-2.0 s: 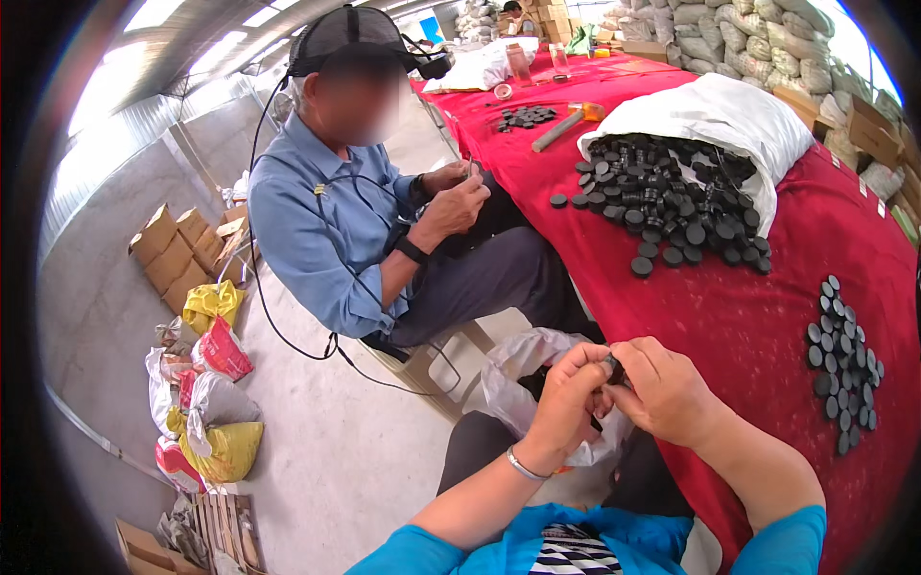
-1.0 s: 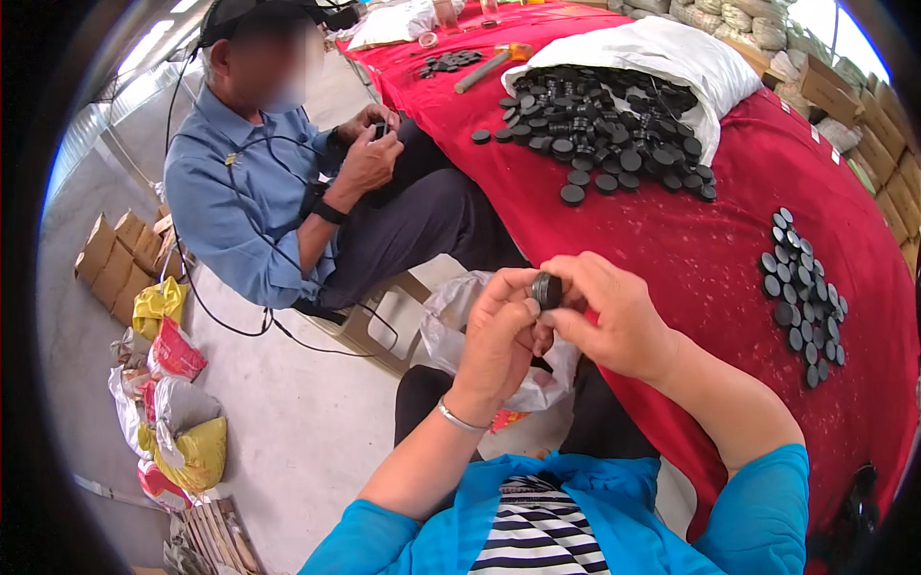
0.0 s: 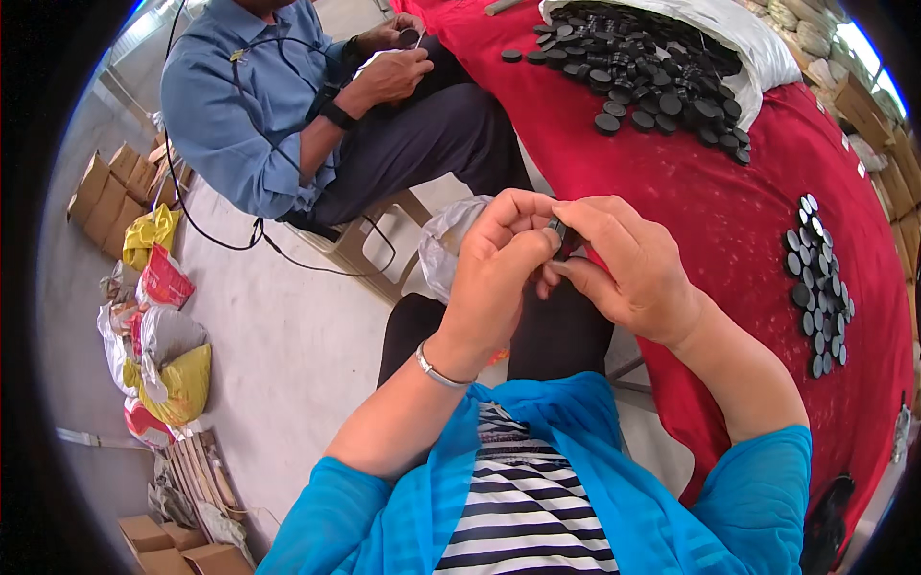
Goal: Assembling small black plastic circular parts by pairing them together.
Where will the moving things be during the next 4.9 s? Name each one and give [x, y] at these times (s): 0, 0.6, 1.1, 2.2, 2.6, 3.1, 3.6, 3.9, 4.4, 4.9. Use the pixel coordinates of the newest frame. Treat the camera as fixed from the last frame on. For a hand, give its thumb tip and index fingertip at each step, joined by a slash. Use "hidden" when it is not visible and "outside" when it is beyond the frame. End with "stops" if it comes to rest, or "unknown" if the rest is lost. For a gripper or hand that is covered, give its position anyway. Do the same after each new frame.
black plastic round part: [561, 236] [552, 246] [555, 245] [551, 236] [541, 236] [564, 233] hidden hidden hidden hidden
left hand: [546, 238]/[553, 206] [537, 251]/[545, 226] [543, 271]/[547, 230] [532, 230]/[542, 233] [506, 225]/[541, 243] [541, 240]/[541, 219] [525, 232]/[536, 210] [465, 194]/[484, 191] [601, 142]/[598, 122] [589, 130]/[600, 110]
right hand: [571, 263]/[562, 209] [559, 280]/[552, 219] [565, 285]/[555, 219] [570, 250]/[550, 218] [580, 239]/[548, 216] [576, 264]/[555, 208] [574, 271]/[556, 235] [607, 192]/[600, 175] [603, 209]/[599, 198] [609, 190]/[600, 178]

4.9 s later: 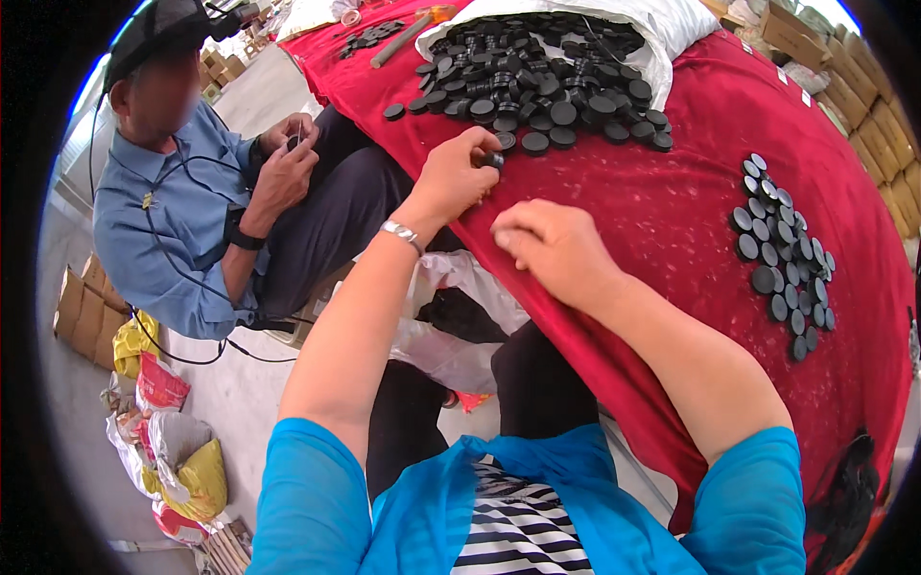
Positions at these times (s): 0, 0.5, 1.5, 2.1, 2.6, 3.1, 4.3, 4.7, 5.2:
black plastic round part: [492, 160] [501, 200] [474, 225] [468, 250] [448, 277] hidden hidden hidden hidden
black plastic round part: hidden hidden hidden hidden hidden hidden [549, 155] [537, 167] [502, 200]
left hand: [485, 170]/[493, 144] [507, 210]/[508, 183] [450, 207]/[471, 225] [442, 232]/[455, 239] [444, 265]/[443, 262] [504, 162]/[479, 141] [498, 162]/[479, 141] [509, 176]/[511, 171] [479, 203]/[477, 186]
right hand: [508, 240]/[496, 228] [523, 204]/[509, 190] [501, 228]/[497, 228] [491, 245]/[491, 233] [492, 262]/[492, 239] [501, 262]/[494, 250] [556, 165]/[553, 146] [554, 178]/[547, 153] [534, 215]/[521, 191]

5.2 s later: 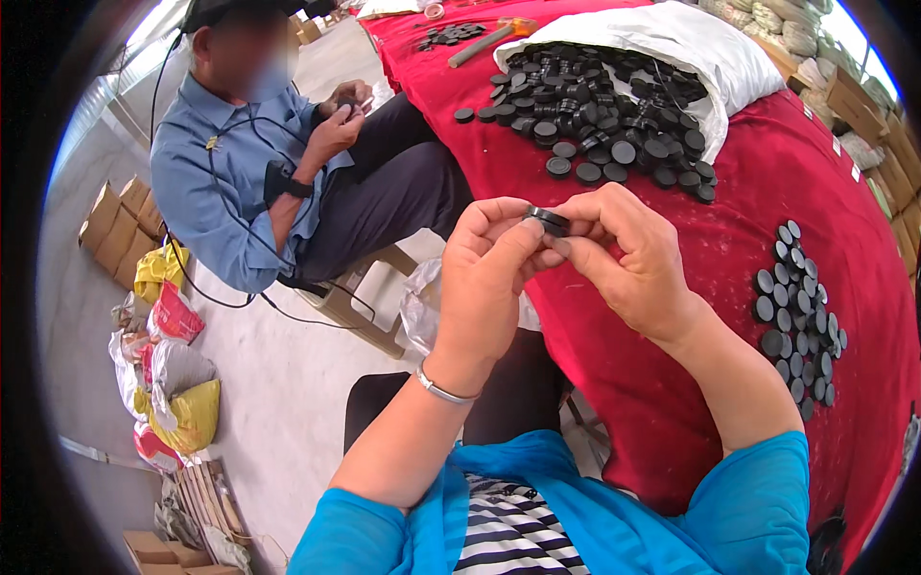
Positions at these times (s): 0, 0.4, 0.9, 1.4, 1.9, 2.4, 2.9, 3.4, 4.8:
black plastic round part: [547, 221] [537, 222] [503, 209] [497, 209] [491, 210] [501, 209] [499, 216] [748, 297] hidden
heap of black plastic round parts: [597, 109] [597, 109] [597, 109] [597, 109] [597, 109] [597, 109] [597, 109] [597, 109] [589, 127]
left hand: [526, 220]/[527, 204] [517, 229]/[518, 206] [470, 218]/[482, 207] [469, 217]/[479, 207] [463, 218]/[471, 206] [469, 218]/[479, 205] [471, 225]/[484, 212] [743, 304]/[741, 277] [566, 171]/[549, 160]
right hand: [572, 240]/[565, 217] [567, 248]/[562, 221] [543, 280]/[534, 223] [550, 277]/[553, 213] [563, 256]/[576, 228] [550, 270]/[569, 257] [541, 278]/[560, 267] [528, 279]/[536, 262] [632, 167]/[642, 144]

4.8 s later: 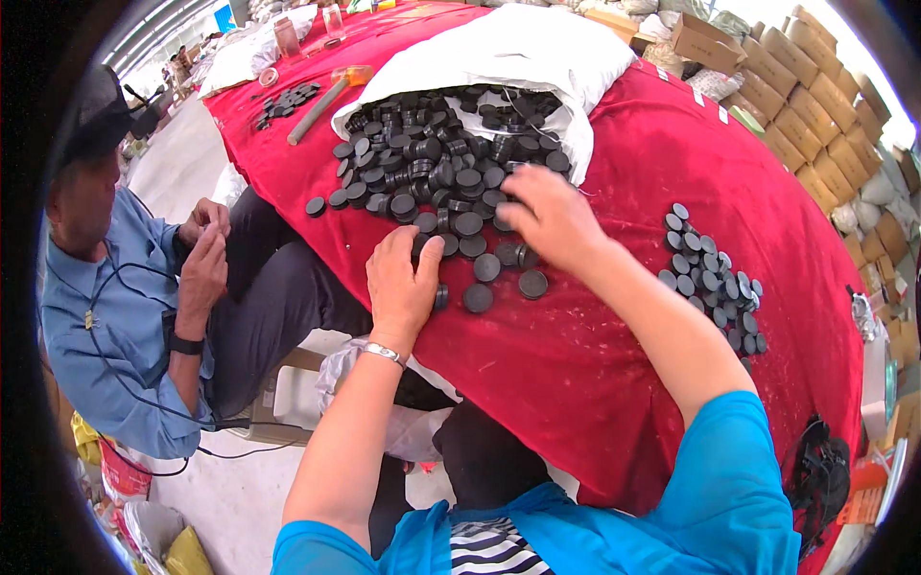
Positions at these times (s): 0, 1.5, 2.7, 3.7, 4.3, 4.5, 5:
heap of black plastic round parts: [449, 187] [453, 215] [463, 221] [464, 230] [453, 220] stops
white woven sack: [504, 60] [501, 69] [554, 136] stops
left hand: [437, 243]/[416, 232] [435, 241]/[420, 233] [410, 229]/[410, 231] [400, 226]/[401, 227] [396, 285]/[387, 267] [450, 327]/[437, 283] [451, 329]/[442, 292]
right hand: [504, 215]/[508, 185] [498, 121]/[500, 106] [544, 289]/[536, 261] [487, 343]/[480, 309] [514, 298]/[504, 273] [492, 338]/[472, 317] [496, 330]/[483, 316]

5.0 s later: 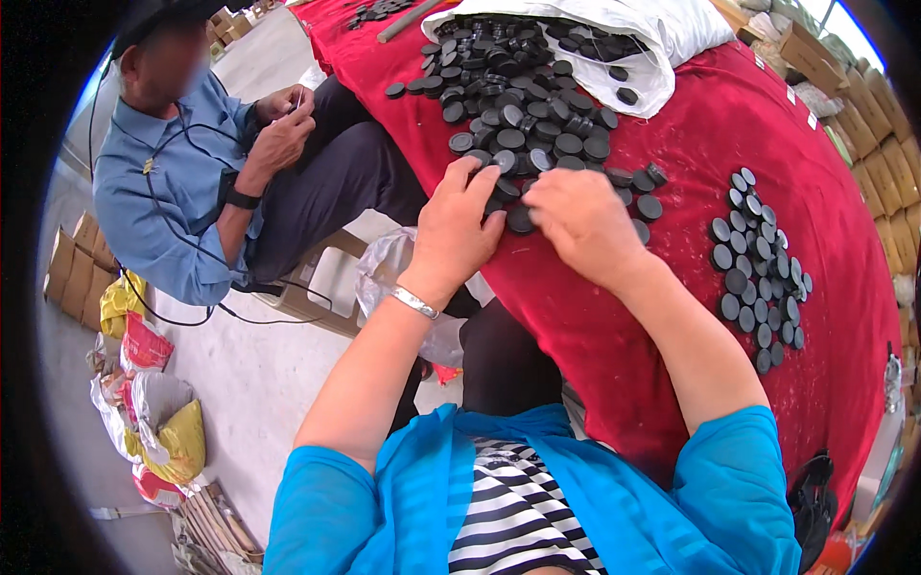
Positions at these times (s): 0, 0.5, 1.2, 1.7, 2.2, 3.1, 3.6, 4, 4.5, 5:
black plastic round part: [492, 210] [452, 212] hidden hidden hidden hidden hidden hidden hidden hidden
pair of black plastic round parts: hidden hidden hidden hidden [503, 136] [503, 142] [503, 144] [513, 149] [441, 152] hidden
left hand: [499, 212]/[498, 173] [449, 222]/[449, 201] [480, 149]/[485, 130] [412, 169]/[413, 159] [506, 145]/[503, 122] [505, 143]/[509, 133] [517, 149]/[507, 134] [523, 161]/[510, 142] [443, 156]/[453, 132] [411, 230]/[404, 212]
right hand: [542, 220]/[532, 202] [578, 185]/[574, 164] [544, 215]/[541, 182] [527, 236]/[516, 197] [567, 191]/[564, 173] [570, 190]/[564, 171] [571, 184]/[572, 170] [569, 182]/[572, 167] [574, 181]/[574, 163] [564, 184]/[563, 164]

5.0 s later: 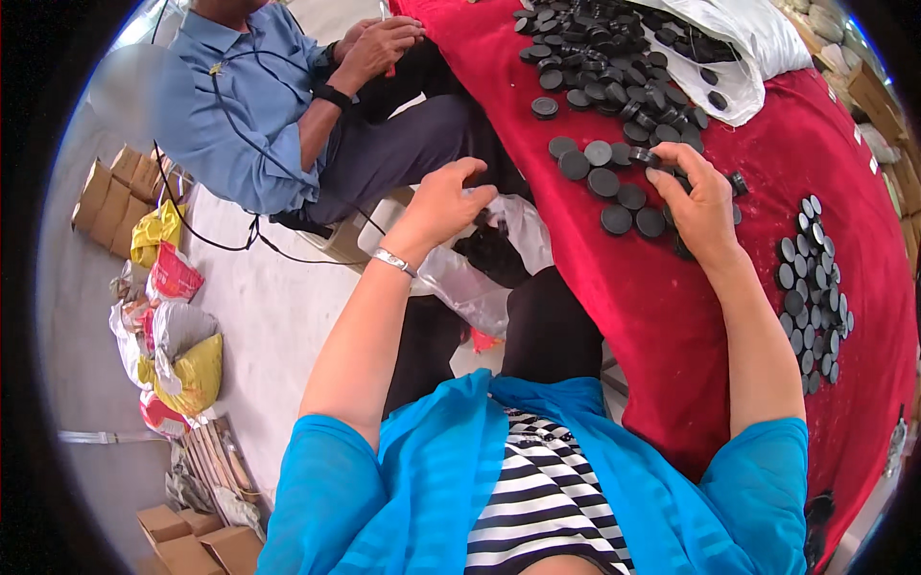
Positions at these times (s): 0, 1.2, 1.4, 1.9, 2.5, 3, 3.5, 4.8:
black plastic round part: [671, 171] [589, 184] [573, 178] [560, 175] [553, 176] [542, 174] [493, 211] hidden
black plastic round part: [737, 184] [737, 184] [737, 184] [737, 184] [737, 184] [737, 184] [737, 183] [715, 223]
left hand: [492, 191]/[484, 172] [572, 185]/[571, 173] [559, 178]/[560, 167] [538, 173]/[547, 168] [531, 175]/[541, 171] [516, 176]/[528, 169] [489, 208]/[474, 184] [576, 125]/[575, 107]
right hand: [656, 175]/[657, 155] [616, 217]/[615, 182] [600, 229]/[601, 176] [603, 228]/[606, 180] [582, 246]/[580, 197] [601, 230]/[612, 208] [742, 170]/[752, 178] [701, 264]/[707, 207]

